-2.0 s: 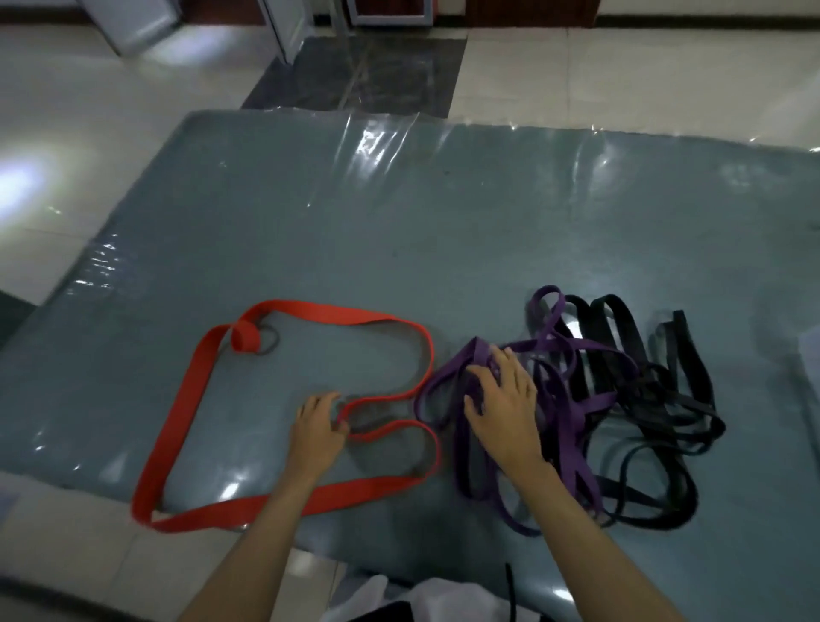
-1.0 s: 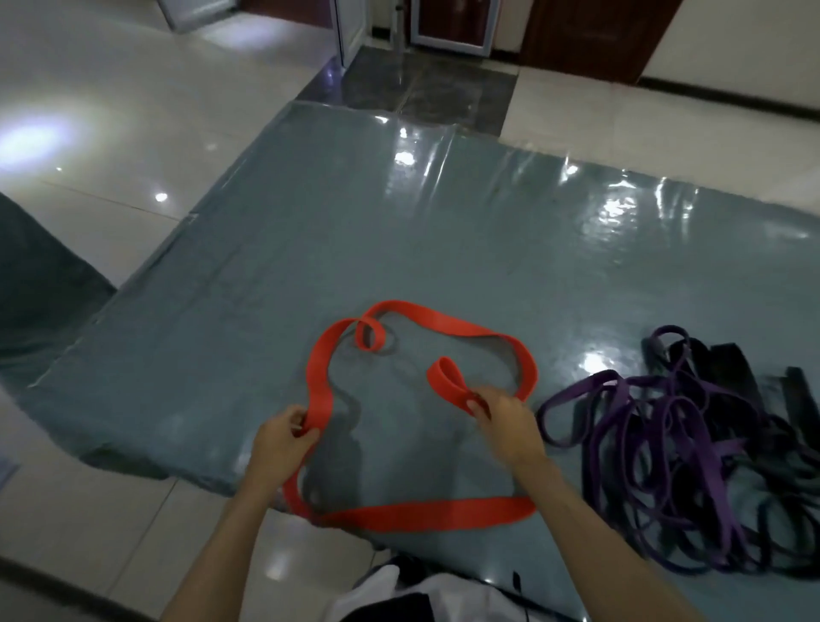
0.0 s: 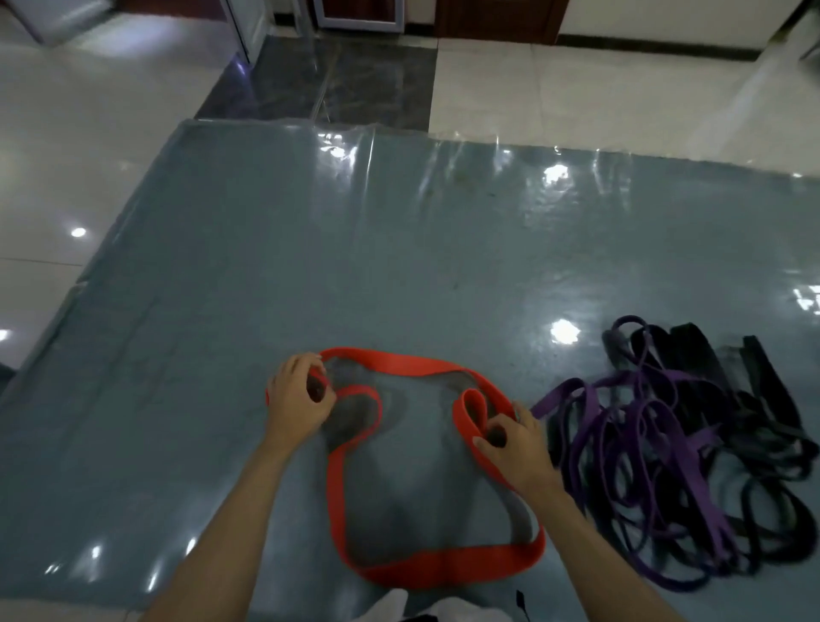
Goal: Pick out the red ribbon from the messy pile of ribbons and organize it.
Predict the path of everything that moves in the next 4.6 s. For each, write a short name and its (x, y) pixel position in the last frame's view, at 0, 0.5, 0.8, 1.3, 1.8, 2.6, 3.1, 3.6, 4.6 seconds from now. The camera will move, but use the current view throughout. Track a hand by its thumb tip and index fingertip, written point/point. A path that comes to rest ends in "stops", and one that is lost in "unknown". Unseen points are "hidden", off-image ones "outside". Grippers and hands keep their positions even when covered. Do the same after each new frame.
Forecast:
wide red ribbon: (416, 455) (421, 447) (485, 479) outside hidden outside outside outside outside
left hand: (327, 393)/(321, 379) (317, 388)/(312, 369) (441, 415)/(447, 378) (780, 522)/outside outside outside outside outside outside
right hand: (477, 445)/(489, 441) (487, 420)/(494, 414) (522, 415)/(523, 408) outside/(778, 500) outside outside outside outside outside

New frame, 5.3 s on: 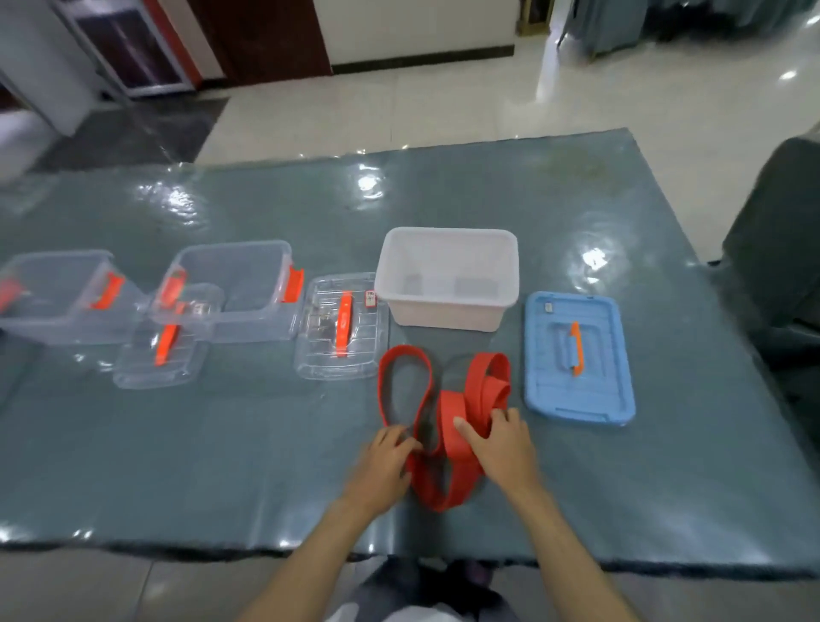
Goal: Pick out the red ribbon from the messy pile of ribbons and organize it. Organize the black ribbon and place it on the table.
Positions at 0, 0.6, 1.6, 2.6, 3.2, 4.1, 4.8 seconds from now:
wide red ribbon: (451, 423) (419, 429) (151, 423) hidden hidden hidden hidden
left hand: (404, 475)/(418, 449) (340, 460)/(346, 438) outside outside outside outside outside
right hand: (457, 423)/(488, 428) (440, 399)/(444, 399) outside/(3, 466) outside outside outside outside

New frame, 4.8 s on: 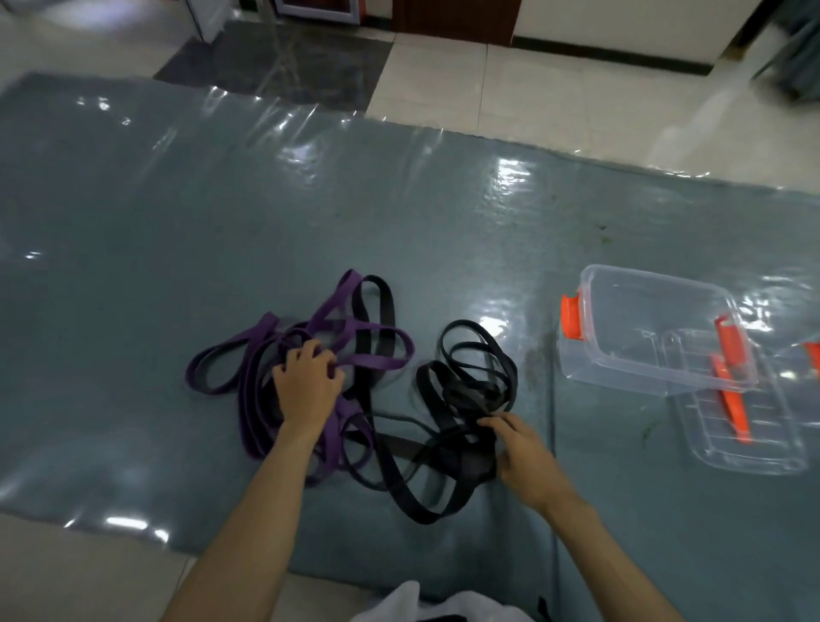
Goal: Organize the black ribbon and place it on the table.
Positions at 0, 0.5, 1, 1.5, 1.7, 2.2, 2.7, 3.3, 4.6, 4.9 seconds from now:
black ribbon bundle: (451, 417) (445, 416) (448, 417) (443, 420) (445, 440) (522, 472) (728, 544) (692, 578) outside outside
purple ribbon: (301, 378) (277, 374) (294, 367) stops
left hand: (336, 373)/(331, 369) (278, 387)/(285, 380) (393, 399)/(369, 388) (379, 427)/(380, 392) (396, 435)/(399, 393) (489, 466)/(505, 416) (708, 565)/(687, 483) (590, 542)/(580, 517) outside outside
right hand: (504, 461)/(483, 423) (492, 430)/(489, 406) (475, 407)/(494, 375) (464, 461)/(467, 402) (468, 468)/(470, 418) (544, 483)/(556, 448) (761, 536)/(788, 499) (701, 590)/(707, 550) outside outside

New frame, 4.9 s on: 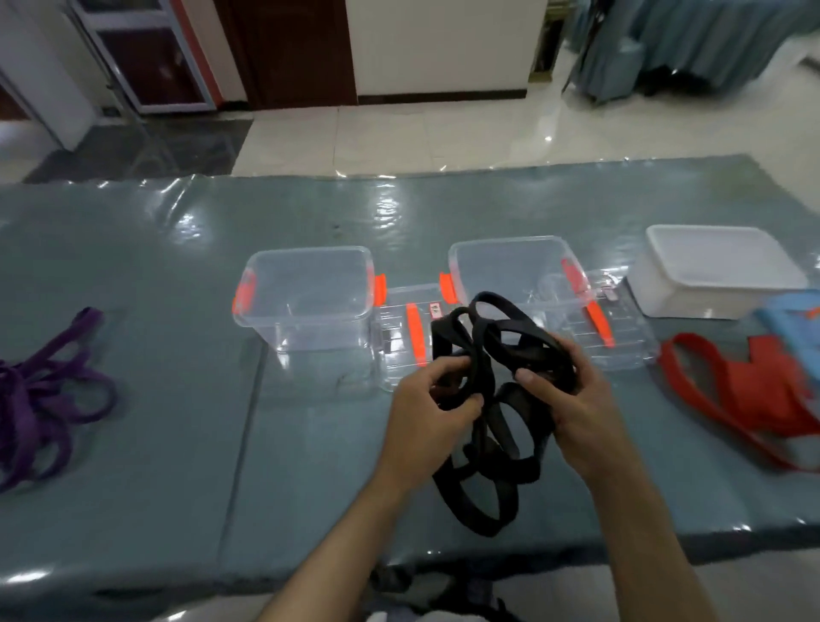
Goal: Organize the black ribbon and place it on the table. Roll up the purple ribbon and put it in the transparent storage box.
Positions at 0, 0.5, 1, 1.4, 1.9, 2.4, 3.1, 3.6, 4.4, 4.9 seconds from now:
black ribbon bundle: (497, 398) (572, 381) (543, 420) (540, 426) (557, 443) (545, 439) (524, 435) stops
purple ribbon: (36, 404) (36, 404) (36, 404) (36, 404) (36, 404) (36, 404) (36, 404) (36, 404) (57, 419) (81, 422)
left hand: (476, 395)/(481, 362) (546, 383)/(543, 355) (512, 428)/(491, 380) (502, 444)/(472, 395) (520, 446)/(504, 398) (456, 441)/(438, 408) (155, 517)/(149, 486) (36, 524)/(32, 500) outside outside
right hand: (522, 375)/(531, 337) (593, 370)/(612, 335) (558, 439)/(567, 403) (572, 405)/(588, 400) (594, 442)/(588, 422) (536, 416)/(535, 410) (247, 476)/(244, 464) (134, 470)/(132, 464) (5, 428)/(50, 392) (14, 433)/(48, 415)

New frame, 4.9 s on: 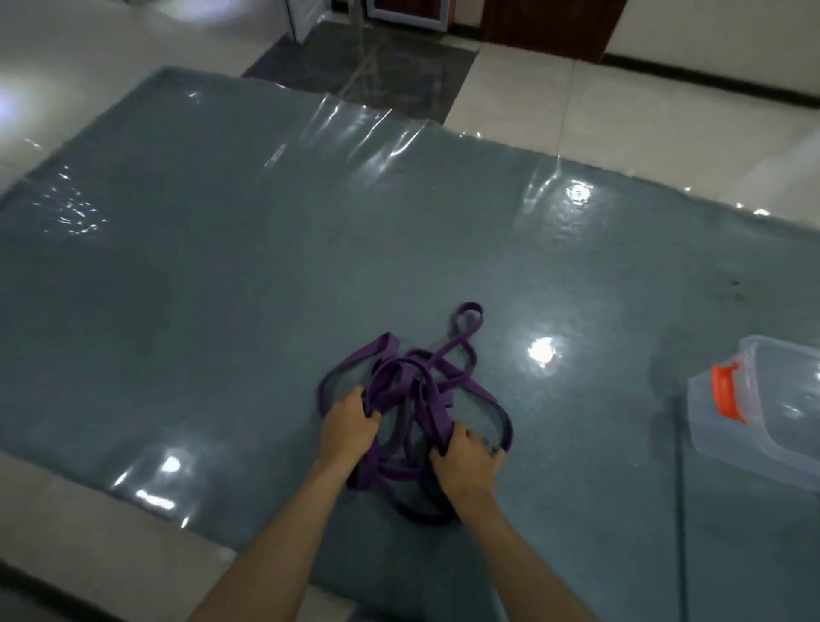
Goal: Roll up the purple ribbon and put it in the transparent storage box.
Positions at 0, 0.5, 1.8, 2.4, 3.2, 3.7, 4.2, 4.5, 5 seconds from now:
purple ribbon: (413, 410) (415, 427) outside outside outside outside outside outside outside
left hand: (376, 410)/(371, 406) (397, 422)/(395, 408) outside outside (664, 585)/(623, 548) outside outside outside outside
right hand: (436, 449)/(454, 432) (459, 452)/(472, 434) outside outside outside outside outside outside outside

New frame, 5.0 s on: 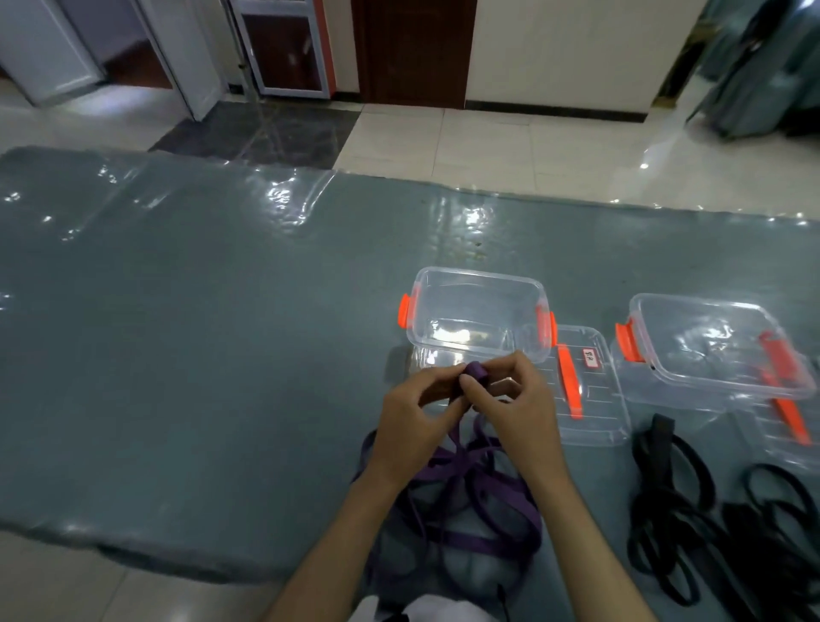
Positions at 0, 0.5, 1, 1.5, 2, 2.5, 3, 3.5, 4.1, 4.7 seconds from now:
left hand: (470, 394)/(467, 364) (440, 395)/(446, 361) (449, 323)/(453, 281) (462, 357)/(460, 319) (452, 358)/(447, 341) (456, 366)/(454, 343) (456, 358)/(461, 332) (455, 343)/(447, 332) (448, 351)/(449, 334) (459, 365)/(457, 330)
right hand: (465, 379)/(479, 375) (457, 381)/(462, 373) (475, 290)/(490, 275) (471, 316)/(484, 328) (474, 351)/(475, 364) (469, 357)/(458, 346) (472, 360)/(469, 328) (463, 361)/(474, 349) (465, 358)/(474, 367) (473, 358)/(487, 345)

